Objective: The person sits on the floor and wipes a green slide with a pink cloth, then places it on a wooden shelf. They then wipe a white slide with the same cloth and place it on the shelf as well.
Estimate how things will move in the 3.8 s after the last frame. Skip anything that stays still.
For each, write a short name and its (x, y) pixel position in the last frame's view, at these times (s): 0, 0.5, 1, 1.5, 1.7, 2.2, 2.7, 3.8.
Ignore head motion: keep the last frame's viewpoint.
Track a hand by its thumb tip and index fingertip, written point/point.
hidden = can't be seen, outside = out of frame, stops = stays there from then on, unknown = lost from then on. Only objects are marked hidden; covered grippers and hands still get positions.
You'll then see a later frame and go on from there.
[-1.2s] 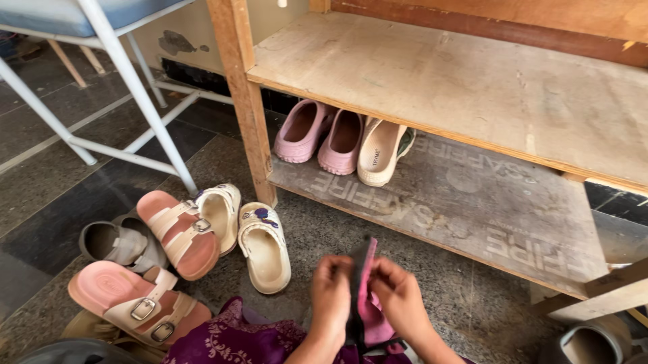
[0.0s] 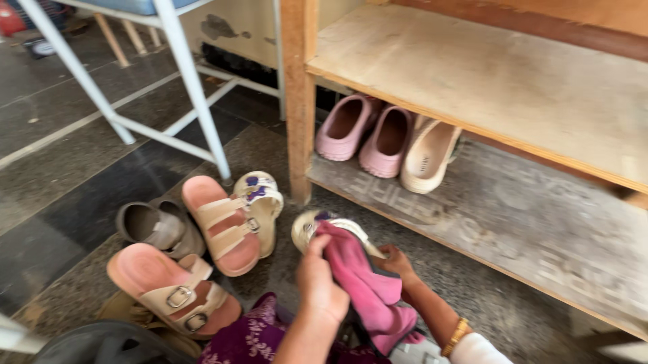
pink and dark gray cloth: (364, 286) (422, 314) (419, 320) (403, 301) (372, 288) (397, 253) (399, 309) (407, 312)
white slide with purple charms: (336, 233) (461, 250) (462, 270) (467, 273) (440, 286) (450, 296) (473, 289) (473, 289)
left hand: (324, 234)/(329, 230) (471, 320)/(467, 286) (463, 287)/(461, 272) (391, 255)/(393, 265) (332, 234)/(342, 222) (381, 244)/(396, 244) (427, 275)/(420, 283) (422, 261)/(400, 217)
right hand: (367, 256)/(376, 250) (477, 297)/(473, 285) (437, 324)/(456, 291) (456, 312)/(465, 283) (446, 323)/(451, 290) (449, 274)/(436, 261) (435, 292)/(409, 292) (422, 310)/(444, 296)

